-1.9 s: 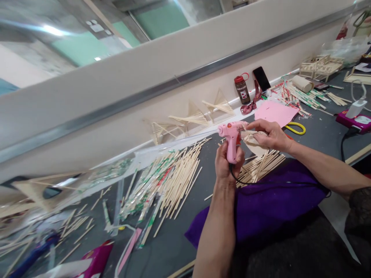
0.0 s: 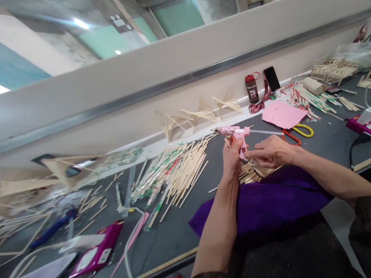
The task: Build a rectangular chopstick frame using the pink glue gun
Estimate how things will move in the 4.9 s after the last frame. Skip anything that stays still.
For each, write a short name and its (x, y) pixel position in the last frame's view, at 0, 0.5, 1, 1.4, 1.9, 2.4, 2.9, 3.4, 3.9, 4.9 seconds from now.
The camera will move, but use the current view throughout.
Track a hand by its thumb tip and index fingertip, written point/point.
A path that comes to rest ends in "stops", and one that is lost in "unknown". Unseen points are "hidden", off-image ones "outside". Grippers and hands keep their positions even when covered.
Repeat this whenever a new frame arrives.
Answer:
pink hot glue gun: (238, 136) (250, 137) (245, 138) (247, 137) (250, 138) (250, 138) (252, 141) (253, 139) (253, 143) (257, 141)
crumpled beige tissue: (259, 164) (258, 123) (237, 129) (243, 129) (245, 128) (266, 113) (248, 131) (275, 114) (249, 133) (270, 121)
left hand: (245, 137)/(241, 137) (259, 143)/(253, 143) (253, 144)/(251, 143) (254, 145)/(253, 141) (253, 146)/(252, 142) (256, 145)/(251, 154) (257, 146)/(253, 154) (258, 146)/(254, 154) (258, 147)/(255, 155) (262, 147)/(256, 156)
right hand: (257, 159)/(246, 160) (260, 119)/(259, 114) (247, 133)/(243, 133) (248, 134)/(246, 128) (249, 131)/(249, 131) (263, 111)/(266, 116) (253, 134)/(253, 134) (271, 115)/(275, 120) (255, 137)/(253, 137) (267, 112)/(266, 116)

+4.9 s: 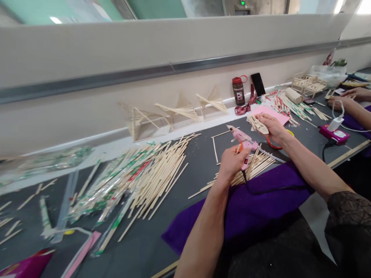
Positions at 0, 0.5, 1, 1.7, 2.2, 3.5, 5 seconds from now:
pink hot glue gun: (245, 143) (246, 145) (249, 147) (250, 142) (251, 147) (241, 139) (239, 138)
crumpled beige tissue: (257, 124) (238, 129) (240, 133) (254, 117) (245, 129) (266, 131) (268, 117)
left hand: (249, 149)/(243, 158) (250, 151)/(246, 160) (252, 154)/(247, 162) (255, 154)/(247, 159) (255, 154)/(248, 159) (249, 148)/(243, 155) (246, 145)/(243, 148)
right hand: (255, 116)/(254, 119) (237, 125)/(237, 131) (238, 130)/(237, 132) (251, 115)/(257, 118) (244, 129)/(245, 131) (264, 134)/(260, 135) (267, 107)/(269, 113)

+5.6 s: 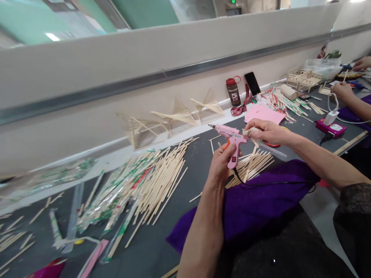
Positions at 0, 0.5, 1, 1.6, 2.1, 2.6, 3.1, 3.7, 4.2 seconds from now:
pink hot glue gun: (234, 138) (236, 142) (236, 140) (229, 143) (227, 144) (233, 145) (234, 145) (233, 146) (239, 143)
crumpled beige tissue: (252, 133) (252, 138) (253, 135) (258, 119) (236, 125) (242, 129) (250, 123) (239, 137) (249, 122)
left hand: (238, 143)/(238, 148) (245, 150)/(237, 148) (244, 151)/(240, 152) (230, 148)/(243, 144) (224, 143)/(239, 147) (234, 143)/(247, 150) (239, 148)/(245, 147) (239, 146)/(245, 150) (243, 148)/(248, 152)
right hand: (247, 136)/(245, 135) (245, 141)/(245, 137) (244, 135)/(247, 134) (253, 114)/(252, 116) (238, 129)/(227, 123) (242, 134)/(235, 127) (248, 124)/(242, 119) (238, 141)/(237, 138) (246, 122)/(248, 125)

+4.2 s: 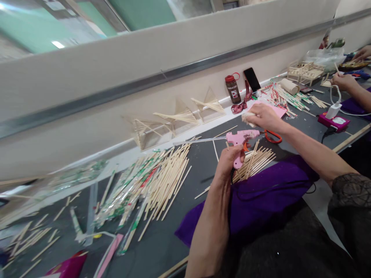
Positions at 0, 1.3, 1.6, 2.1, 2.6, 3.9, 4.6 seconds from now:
pink hot glue gun: (239, 141) (234, 140) (231, 138) (233, 140) (231, 137) (237, 142) (239, 141)
crumpled beige tissue: (249, 119) (259, 144) (261, 137) (243, 131) (260, 121) (248, 131) (256, 101)
left hand: (242, 145)/(249, 149) (240, 139)/(246, 143) (236, 138)/(243, 141) (239, 140)/(245, 144) (237, 140)/(243, 141) (245, 145)/(251, 149) (244, 147)/(249, 153)
right hand: (245, 119)/(247, 122) (256, 143)/(254, 143) (258, 137)/(258, 140) (244, 134)/(240, 130) (259, 122)/(256, 123) (246, 134)/(240, 129) (249, 99)/(256, 107)

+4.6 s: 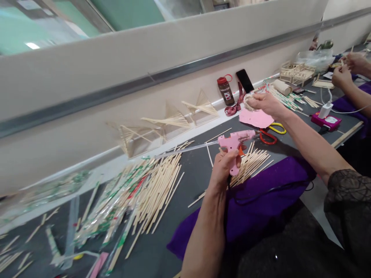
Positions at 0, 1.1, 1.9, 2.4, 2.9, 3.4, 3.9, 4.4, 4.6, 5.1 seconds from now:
pink hot glue gun: (233, 144) (232, 143) (219, 143) (229, 142) (219, 141) (217, 142) (222, 143) (226, 144) (219, 143) (218, 142)
crumpled beige tissue: (250, 102) (247, 131) (240, 123) (249, 117) (255, 117) (235, 121) (241, 122) (254, 121) (254, 121) (253, 118)
left hand: (239, 150)/(244, 156) (241, 149)/(241, 150) (226, 146)/(229, 143) (235, 149)/(238, 147) (220, 144)/(231, 142) (221, 143)/(231, 143) (230, 148)/(232, 145) (233, 151)/(236, 148) (226, 148)/(232, 144) (223, 147)/(232, 144)
right hand: (243, 101)/(249, 108) (249, 131)/(248, 133) (241, 125)/(236, 121) (249, 116)/(252, 121) (252, 107)/(251, 116) (234, 126)/(230, 122) (241, 125)/(244, 129) (249, 116)/(249, 122) (252, 115)/(248, 119) (255, 120)/(248, 116)

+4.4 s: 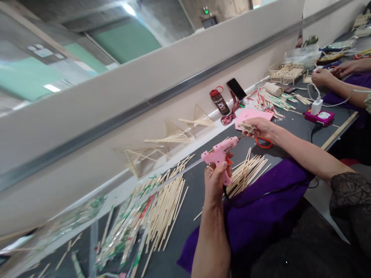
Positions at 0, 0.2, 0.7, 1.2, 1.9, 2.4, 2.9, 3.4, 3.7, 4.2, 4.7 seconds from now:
pink hot glue gun: (219, 155) (212, 155) (212, 155) (212, 155) (216, 155) (219, 155) (217, 156) (212, 156) (213, 155) (214, 156) (218, 157)
crumpled beige tissue: (246, 128) (245, 128) (243, 126) (245, 130) (235, 135) (240, 139) (239, 135) (252, 120) (240, 130) (229, 140) (235, 136)
left hand: (226, 162)/(230, 157) (219, 160)/(226, 155) (215, 159)/(226, 154) (214, 158)/(226, 154) (220, 158)/(230, 154) (226, 160)/(230, 156) (224, 158)/(231, 155) (212, 156)/(223, 154) (213, 155)/(224, 154) (217, 156)/(226, 158) (217, 156)/(226, 160)
right hand: (240, 124)/(241, 129) (242, 122)/(239, 127) (245, 128)/(238, 125) (243, 126)/(240, 128) (236, 137)/(236, 138) (243, 143)/(237, 140) (241, 138)/(231, 118) (250, 118)/(250, 112) (238, 126)/(237, 128) (224, 136)/(227, 141) (235, 136)/(235, 139)

